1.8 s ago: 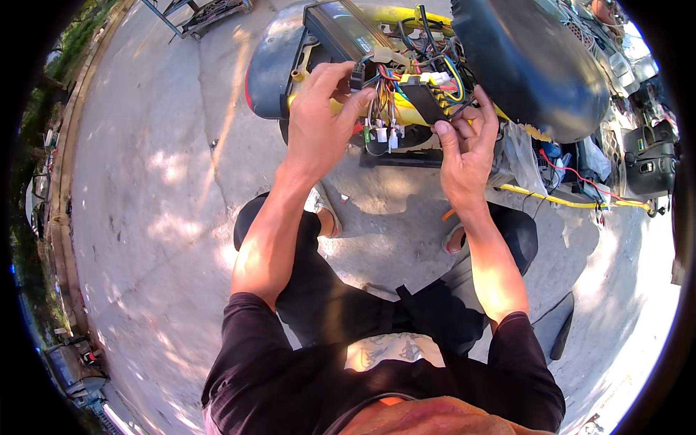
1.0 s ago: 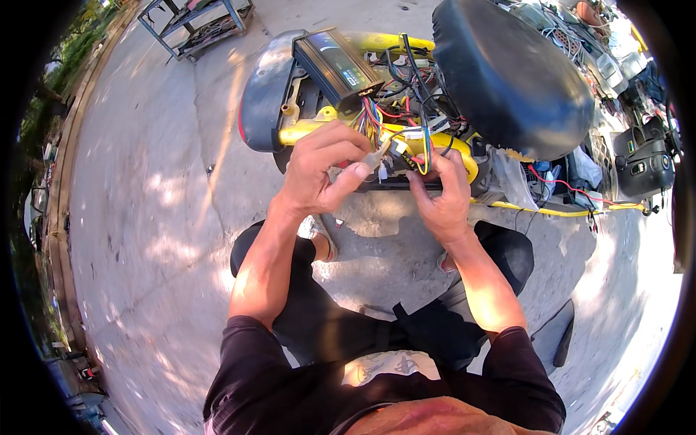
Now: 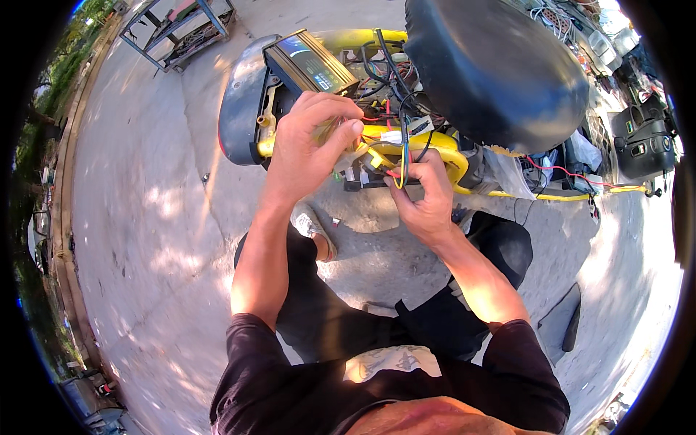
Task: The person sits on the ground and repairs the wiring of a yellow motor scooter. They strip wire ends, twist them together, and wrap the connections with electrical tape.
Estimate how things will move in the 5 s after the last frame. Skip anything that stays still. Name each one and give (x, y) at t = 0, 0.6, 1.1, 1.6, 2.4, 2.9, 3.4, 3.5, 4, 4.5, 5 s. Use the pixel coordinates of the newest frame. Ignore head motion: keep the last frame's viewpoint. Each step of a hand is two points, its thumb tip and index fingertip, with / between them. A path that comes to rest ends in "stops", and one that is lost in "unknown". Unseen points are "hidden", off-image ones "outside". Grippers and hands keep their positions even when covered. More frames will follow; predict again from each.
bundle of multicolored wires with connectors: (343, 136) (343, 146) (345, 142) (350, 122) (336, 142) (345, 142) (346, 127) (346, 125) (353, 141) (352, 131) (383, 129)
yellow and black terminal block: (381, 161) (371, 158) (372, 159) (374, 158) (367, 148) (381, 157) (383, 153) (382, 154) (382, 176) stops
left hand: (358, 122)/(356, 112) (372, 122)/(366, 115) (362, 112)/(352, 107) (363, 155)/(359, 135) (327, 128)/(320, 105) (364, 158)/(343, 116) (369, 165)/(363, 145) (366, 153)/(360, 135) (372, 98)/(364, 93) (378, 83)/(374, 85) (389, 114)/(384, 110)
right hand: (389, 182)/(399, 172) (391, 183)/(398, 172) (387, 189)/(395, 173) (396, 176)/(404, 148) (408, 155)/(410, 143) (414, 162)/(412, 154) (401, 156)/(411, 151) (398, 159)/(409, 154) (402, 173)/(425, 137) (386, 162)/(396, 129) (395, 151)/(404, 116)

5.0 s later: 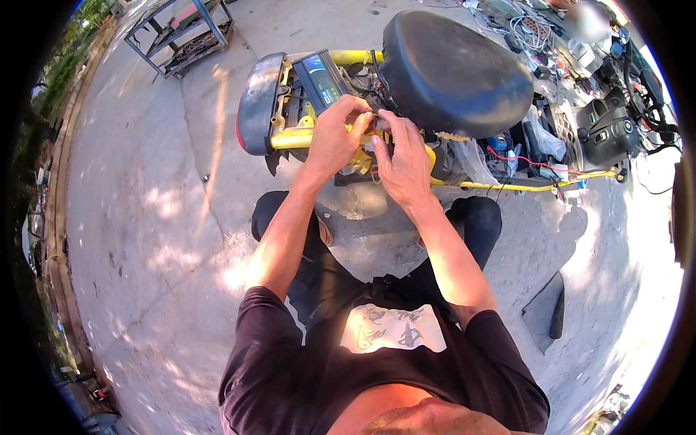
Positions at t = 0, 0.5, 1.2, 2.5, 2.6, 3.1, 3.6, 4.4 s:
bundle of multicolored wires with connectors: (365, 127) (353, 132) (340, 130) (344, 132) (344, 134) (346, 134) (349, 137) (353, 132)
left hand: (370, 116)/(366, 113) (357, 109)/(358, 109) (343, 108)/(342, 95) (348, 106)/(347, 116) (347, 106)/(347, 113) (351, 109)/(354, 104) (363, 117)/(364, 114) (361, 112)/(356, 107)
right hand: (374, 143)/(380, 117) (365, 114)/(367, 108) (360, 111)/(360, 112) (359, 120)/(363, 118) (359, 121)/(361, 119) (361, 118)/(367, 118) (368, 117)/(371, 120) (361, 114)/(365, 117)

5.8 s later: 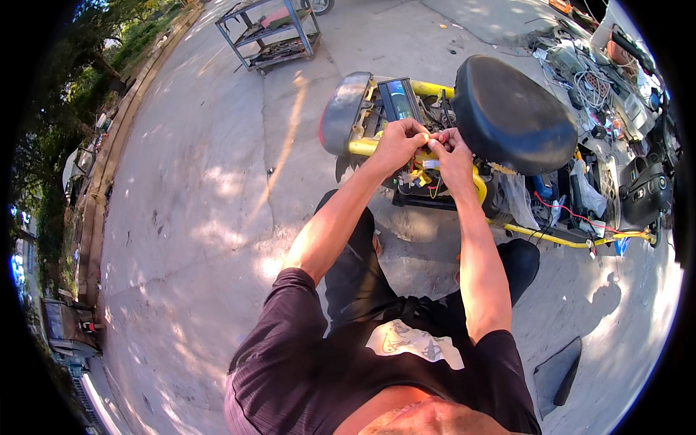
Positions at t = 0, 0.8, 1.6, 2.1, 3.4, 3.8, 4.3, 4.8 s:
bundle of multicolored wires with connectors: (422, 156) (411, 153) (412, 157) (411, 157) (415, 153) (421, 152) (436, 153) (444, 154)
left hand: (426, 135)/(426, 138) (419, 131)/(412, 143) (433, 130)/(425, 130) (429, 135)/(429, 131) (428, 128)/(426, 124) (432, 128)/(433, 128) (440, 133)/(444, 133) (447, 136)/(452, 136)
right hand: (428, 141)/(436, 140) (426, 142)/(437, 140) (425, 140)/(429, 138) (428, 141)/(426, 138) (432, 136)/(430, 136) (436, 141)/(435, 137) (447, 141)/(450, 136) (453, 141)/(455, 138)

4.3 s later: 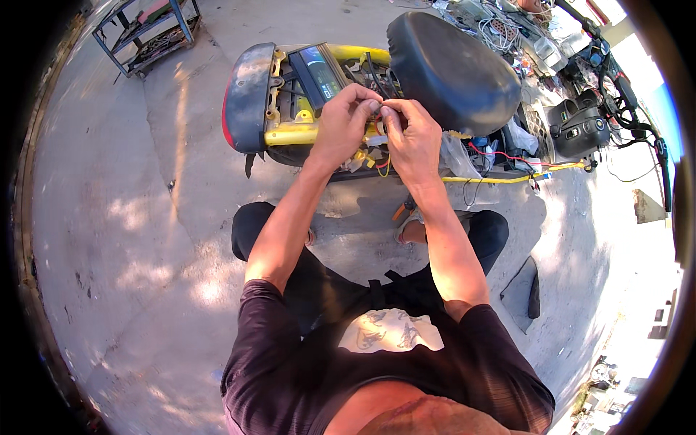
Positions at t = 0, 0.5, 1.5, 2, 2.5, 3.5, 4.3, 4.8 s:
bundle of multicolored wires with connectors: (373, 125) (384, 125) (381, 129) (378, 127) (376, 126) (372, 128) (342, 136) (337, 136)
left hand: (374, 102)/(377, 101) (386, 104)/(389, 103) (380, 110)/(377, 107) (375, 109)/(374, 109) (374, 108)/(372, 106) (371, 112)/(371, 110) (340, 122)/(341, 121) (334, 118)/(328, 115)
right hand: (386, 111)/(388, 104) (394, 110)/(395, 105) (387, 109)/(393, 108) (385, 110)/(389, 109) (384, 107)/(388, 107) (380, 112)/(381, 103) (358, 120)/(355, 115) (344, 119)/(342, 115)

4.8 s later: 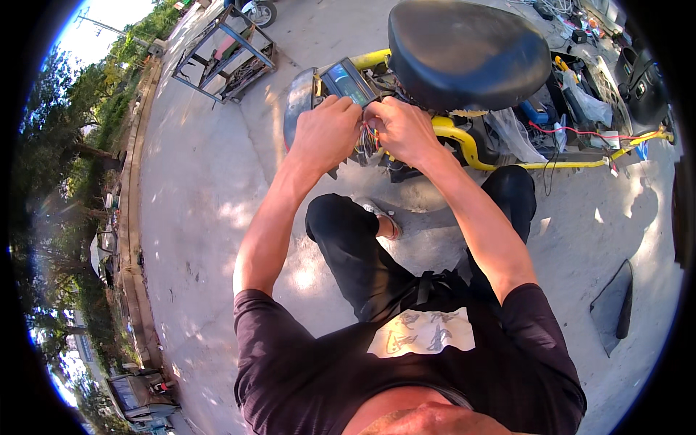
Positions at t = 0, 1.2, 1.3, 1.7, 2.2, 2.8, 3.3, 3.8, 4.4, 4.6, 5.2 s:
bundle of multicolored wires with connectors: (368, 137) (374, 132) (375, 132) (378, 132) (389, 125) (373, 136) stops
left hand: (357, 122)/(353, 121) (369, 122)/(362, 110) (369, 120)/(365, 115) (371, 120)/(365, 119) (388, 118)/(383, 119) (369, 116)/(365, 116) (355, 115)/(359, 100) (357, 119)/(358, 114) (357, 121)/(367, 112) (363, 113)/(358, 112) (360, 117)/(365, 110)
right hand: (373, 121)/(371, 118) (377, 111)/(377, 111) (378, 111)/(378, 112) (376, 109)/(378, 109) (388, 99)/(384, 106) (382, 116)/(382, 114) stops

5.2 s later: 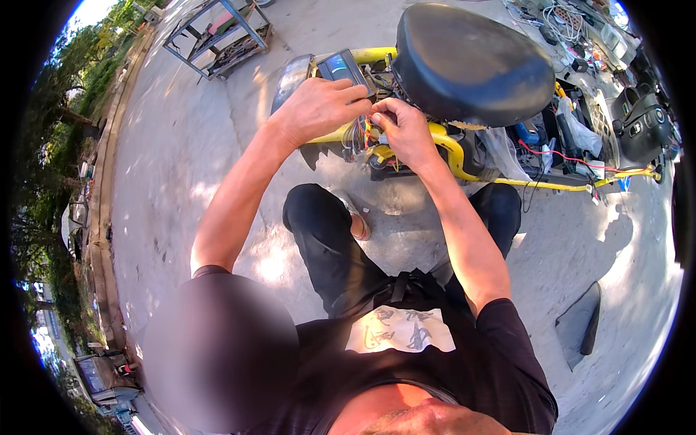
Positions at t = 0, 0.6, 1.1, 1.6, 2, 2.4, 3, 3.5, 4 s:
bundle of multicolored wires with connectors: (362, 132) (375, 128) (377, 130) (367, 128) (367, 129) (364, 130) (366, 131) (367, 133) (371, 129)
left hand: (355, 112)/(362, 106) (378, 118)/(369, 106) (374, 109)/(378, 124) (372, 102)/(372, 96) (369, 98)/(370, 91) (361, 94)/(363, 90) (373, 95)/(371, 88) (379, 90)/(375, 91) (377, 97)/(373, 94)
right hand: (374, 117)/(373, 112) (384, 109)/(380, 109) (387, 114)/(384, 111) (399, 122)/(396, 117) (392, 141)/(392, 134) (395, 143)/(395, 137) (402, 141)/(400, 136) (398, 138)/(397, 131) (396, 120)/(390, 123)

